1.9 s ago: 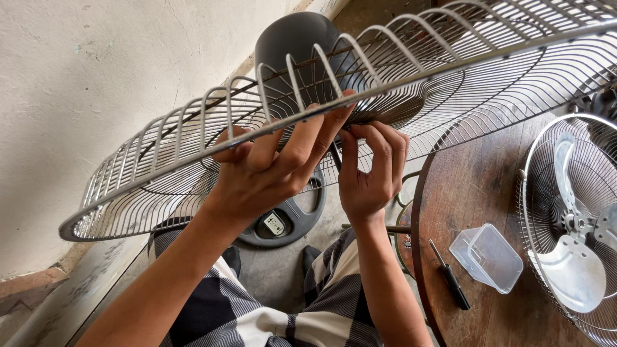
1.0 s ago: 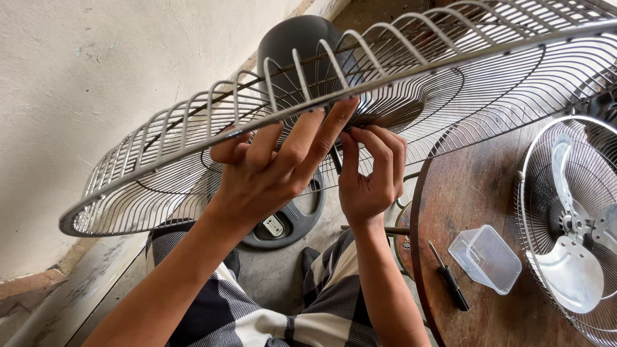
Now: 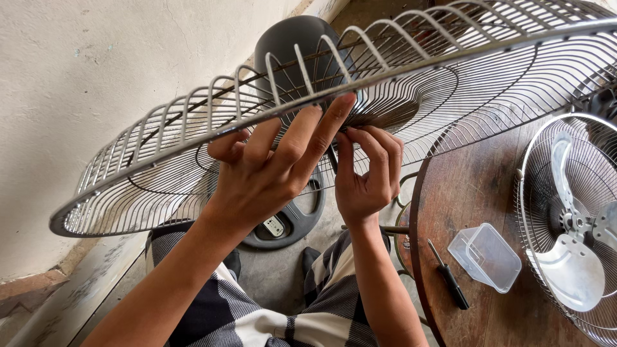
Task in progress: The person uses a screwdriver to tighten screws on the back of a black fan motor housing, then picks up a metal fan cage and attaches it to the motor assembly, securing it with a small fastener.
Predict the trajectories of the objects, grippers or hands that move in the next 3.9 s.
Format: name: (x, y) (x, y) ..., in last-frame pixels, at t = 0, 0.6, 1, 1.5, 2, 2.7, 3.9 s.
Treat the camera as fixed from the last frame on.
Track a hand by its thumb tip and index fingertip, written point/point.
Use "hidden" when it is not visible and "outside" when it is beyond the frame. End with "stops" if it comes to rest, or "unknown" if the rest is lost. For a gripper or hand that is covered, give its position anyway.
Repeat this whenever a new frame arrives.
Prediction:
left hand: (301, 136)/(340, 113) (298, 132)/(338, 114) (300, 130)/(338, 112) (315, 133)/(336, 110) stops

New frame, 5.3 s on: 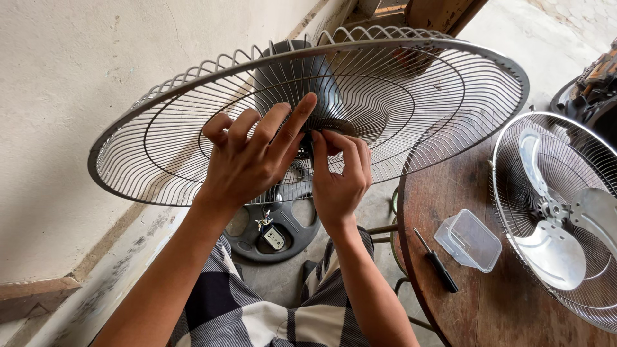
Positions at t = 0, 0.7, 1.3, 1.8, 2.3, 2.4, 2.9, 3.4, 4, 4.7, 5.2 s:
left hand: (298, 137)/(305, 107) (299, 137)/(310, 111) (294, 129)/(310, 107) (298, 131)/(307, 108) (293, 130)/(306, 110) (291, 131)/(308, 108) (290, 126)/(310, 110) (283, 126)/(307, 110) (284, 128)/(307, 109) (291, 131)/(304, 109) (282, 130)/(304, 108)

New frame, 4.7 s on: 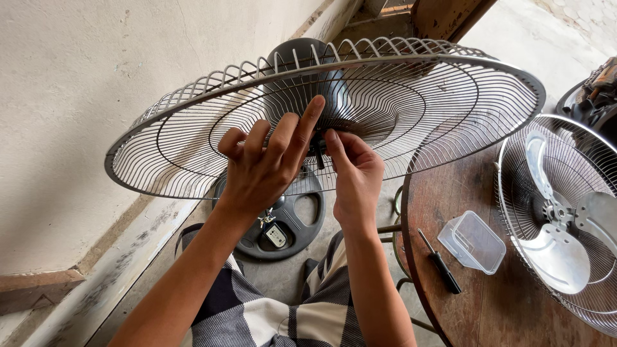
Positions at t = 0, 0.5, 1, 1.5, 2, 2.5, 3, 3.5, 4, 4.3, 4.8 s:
rear wire fan cage: (322, 120) (322, 120) (324, 119) (321, 123) (319, 128) (314, 128) (291, 129) stops
left hand: (300, 131)/(316, 110) (291, 129)/(315, 108) (288, 129)/(317, 109) (300, 136)/(312, 113) (304, 139)/(316, 113) (318, 151)/(316, 126) (327, 182)/(321, 165) (368, 219)/(365, 200) (405, 255)/(405, 238) (412, 265)/(413, 247) (408, 272)/(415, 246)
right hand: (331, 138)/(327, 133) (332, 137)/(329, 133) (333, 136)/(326, 136) (332, 138)/(323, 140) (334, 140)/(324, 140) (335, 149)/(328, 143) (347, 175)/(344, 167) (388, 212)/(390, 203) (428, 261)/(431, 253) (432, 276)/(438, 269) (421, 279)/(434, 265)

